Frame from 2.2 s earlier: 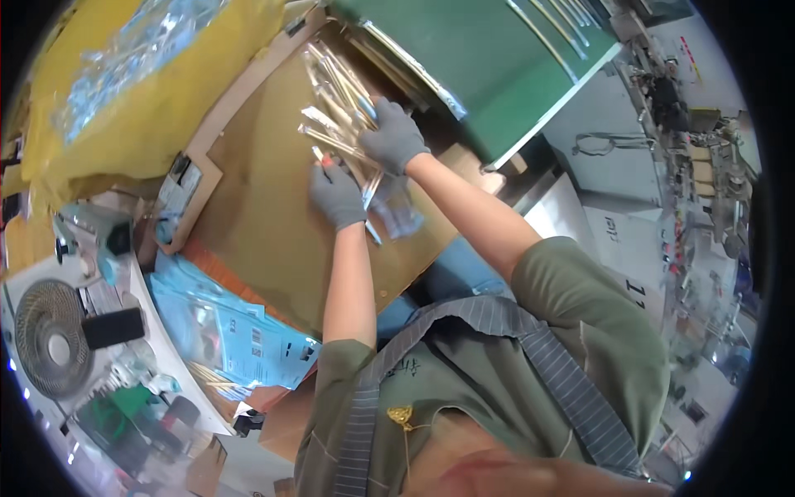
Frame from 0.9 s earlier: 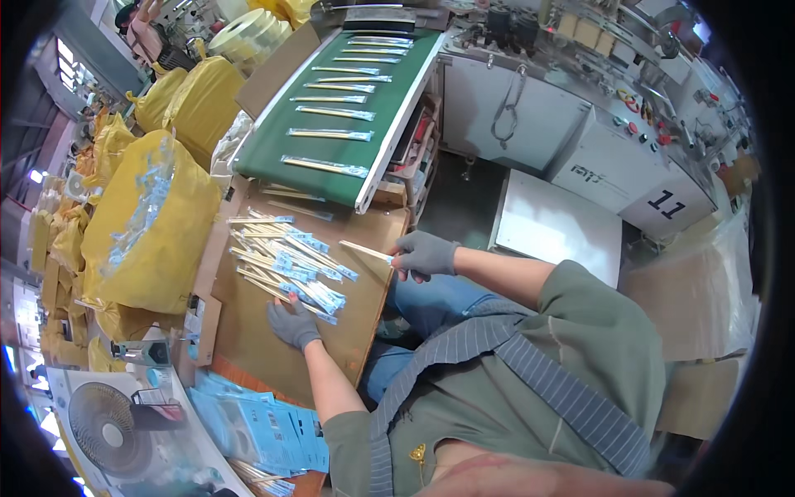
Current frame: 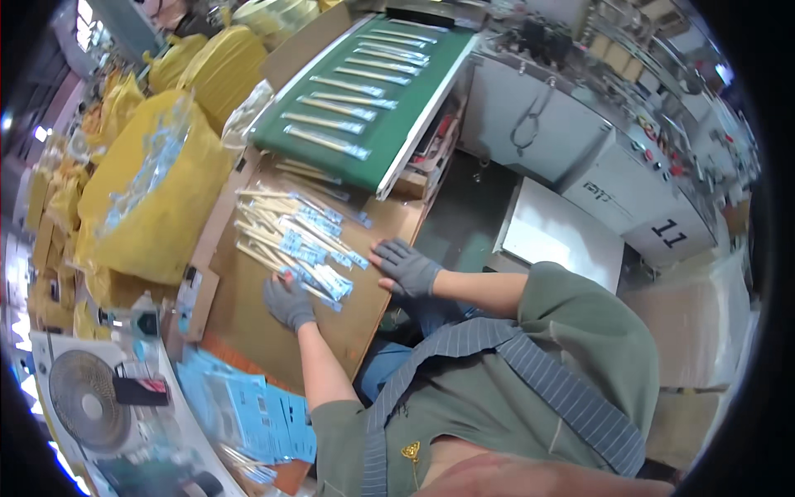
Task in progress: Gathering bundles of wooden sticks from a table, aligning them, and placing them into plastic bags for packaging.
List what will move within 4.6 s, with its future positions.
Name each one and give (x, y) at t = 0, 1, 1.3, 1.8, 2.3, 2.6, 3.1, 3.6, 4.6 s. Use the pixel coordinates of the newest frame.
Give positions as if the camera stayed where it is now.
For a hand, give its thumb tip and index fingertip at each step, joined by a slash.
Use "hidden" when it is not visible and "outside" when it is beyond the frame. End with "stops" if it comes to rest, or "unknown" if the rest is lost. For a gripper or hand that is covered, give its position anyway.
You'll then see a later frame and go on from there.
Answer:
bundle of wrapped wooden sticks: (296, 242) (296, 242) (296, 242) (299, 237) (260, 256) (233, 272) (255, 286) (269, 306) (383, 374)
left hand: (289, 274)/(277, 275) (291, 271)/(273, 271) (291, 271)/(275, 271) (252, 251)/(268, 245) (240, 248)/(244, 247) (264, 290)/(241, 274) (280, 299)/(261, 284) (297, 313)/(269, 294) (271, 429)/(260, 424)
right hand: (384, 282)/(374, 254) (401, 52)/(420, 43) (336, 133)/(334, 111) (277, 202)/(301, 177) (247, 253)/(247, 246) (254, 288)/(228, 256) (265, 306)/(232, 257) (266, 337)/(234, 286) (314, 359)/(325, 367)

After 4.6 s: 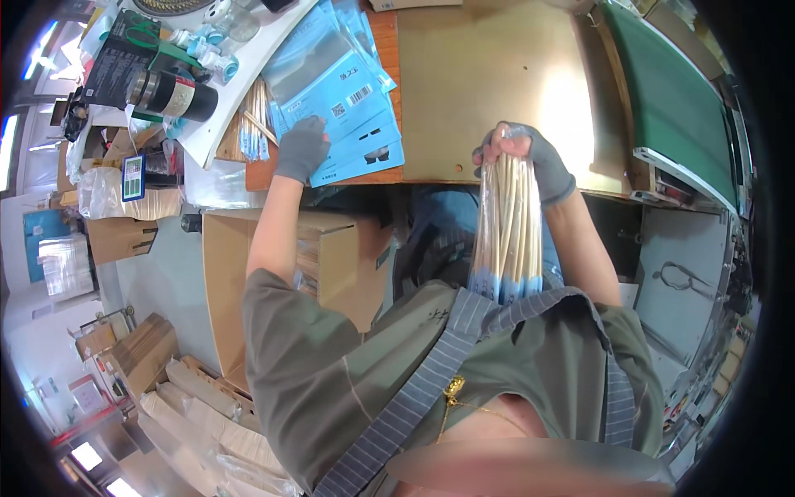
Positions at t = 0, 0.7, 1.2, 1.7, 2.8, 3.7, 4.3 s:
bundle of wrapped wooden sticks: (508, 221) (502, 228) (469, 196) (499, 223) (526, 85) (517, 120) (268, 267)
blue and clear plastic bag: (320, 84) (343, 49) (450, 99) (548, 81) (524, 59) (493, 171) (266, 286)
left hand: (322, 132)/(320, 119) (347, 80)/(332, 89) (462, 116)/(466, 113) (508, 178)/(519, 159) (457, 20)/(432, 21) (447, 148)/(482, 126) (255, 288)/(271, 275)
right hand: (510, 139)/(498, 154) (506, 148)/(473, 118) (486, 136)/(467, 128) (530, 153)/(515, 151) (613, 21)/(608, 21) (449, 217)/(432, 211) (452, 153)/(415, 97)

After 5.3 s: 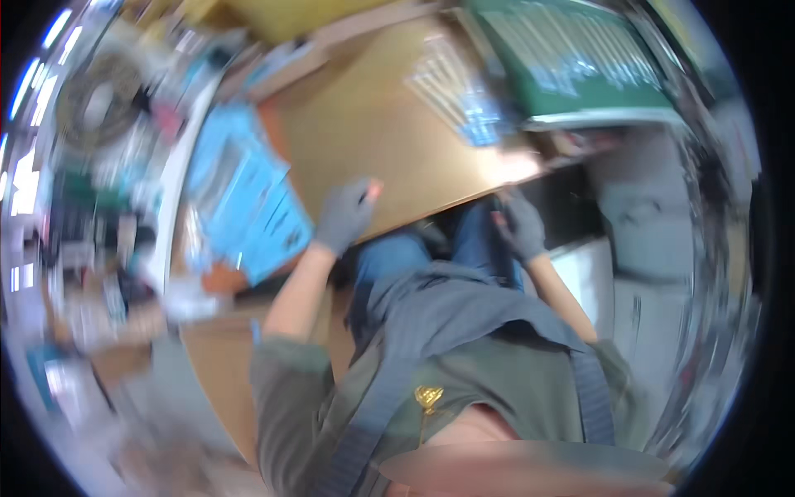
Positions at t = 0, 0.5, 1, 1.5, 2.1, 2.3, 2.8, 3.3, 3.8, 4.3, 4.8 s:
bundle of wrapped wooden sticks: (457, 93) (450, 83) (403, 104) (409, 106) stops
left hand: (373, 193)/(371, 191) (390, 159)/(375, 144) (384, 115)/(365, 103) (384, 114)/(362, 103) (384, 112)/(363, 99) (387, 110)/(366, 99) (384, 108)/(367, 100) (384, 110)/(365, 102) (384, 110)/(365, 102) (385, 113)/(363, 103) (382, 126)/(361, 109)
right hand: (498, 215)/(500, 194) (426, 118)/(447, 78) (421, 91)/(431, 85) (459, 184)/(478, 154) stops

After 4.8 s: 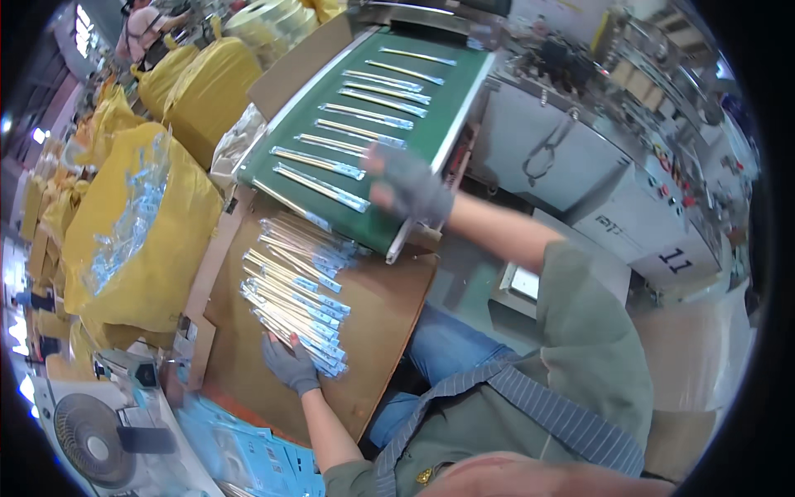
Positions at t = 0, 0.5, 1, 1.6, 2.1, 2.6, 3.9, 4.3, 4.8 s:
bundle of wrapped wooden sticks: (296, 308) (296, 308) (303, 289) (237, 334) (284, 389) (393, 428) (406, 413) (406, 434) (288, 368)
blue and clear plastic bag: (230, 457) (230, 457) (230, 457) (230, 457) (230, 457) (245, 467) (280, 413) (374, 443) (276, 392)
left hand: (293, 336)/(269, 333) (299, 341)/(272, 336) (283, 312)/(279, 315) (264, 349)/(235, 338) (317, 399)/(288, 372) (286, 465)/(275, 465) (329, 407)/(312, 398) (400, 449)/(387, 437) (246, 428)/(246, 431)
right hand: (378, 194)/(370, 165) (377, 97)/(389, 83) (279, 251)/(299, 219) (249, 352)/(233, 314) (285, 429)/(246, 385) (322, 415)/(334, 417) (330, 402)/(326, 399) (424, 404)/(412, 388) (274, 358)/(272, 356)

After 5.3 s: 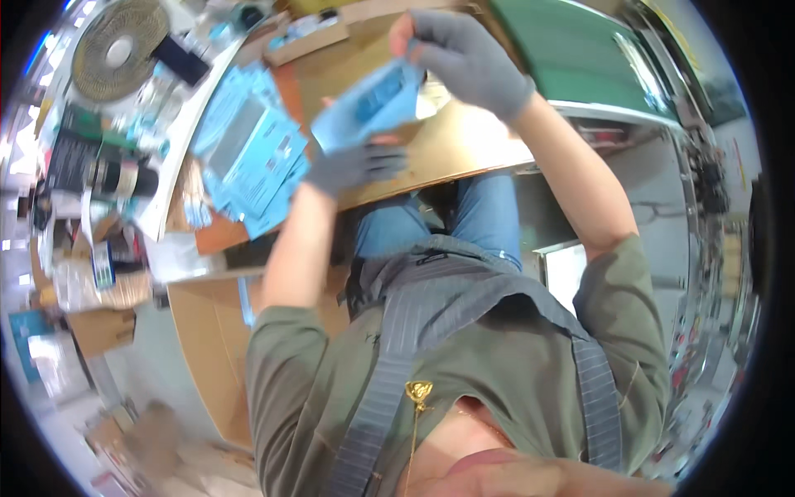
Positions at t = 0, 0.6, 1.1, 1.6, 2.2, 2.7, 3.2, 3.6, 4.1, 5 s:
bundle of wrapped wooden sticks: (391, 102) (197, 335) (258, 292) hidden hidden hidden hidden hidden hidden hidden
blue and clear plastic bag: (375, 104) (212, 356) (255, 290) hidden hidden hidden hidden hidden hidden hidden
left hand: (336, 97)/(397, 131) (189, 363)/(203, 333) (197, 285)/(199, 277) (375, 95)/(347, 79) (361, 88)/(340, 77) stops
right hand: (421, 61)/(415, 60) (333, 155)/(301, 71) (427, 134)/(425, 104) (406, 170)/(416, 133) (402, 171)/(413, 136) unknown

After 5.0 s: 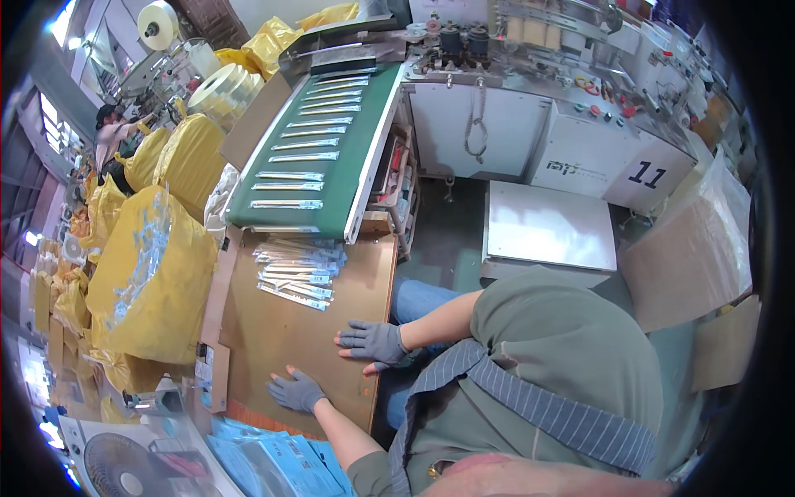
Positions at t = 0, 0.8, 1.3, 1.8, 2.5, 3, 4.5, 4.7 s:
bundle of wrapped wooden sticks: (298, 272) (295, 280) (283, 326) (283, 326) (283, 326) (283, 326) (283, 326) (290, 310)
left hand: (288, 368)/(270, 377) (288, 360)/(272, 369) (281, 355)/(263, 360) (275, 351)/(262, 357) (275, 350)/(264, 356) (275, 350)/(263, 355) (299, 345)/(274, 348) (294, 337)/(272, 343)
right hand: (368, 372)/(342, 351) (286, 280)/(291, 253) (359, 322)/(347, 305) (354, 318)/(344, 300) (356, 317)/(347, 298) (357, 319)/(347, 298) (307, 172)/(300, 165) (286, 259)/(275, 231)

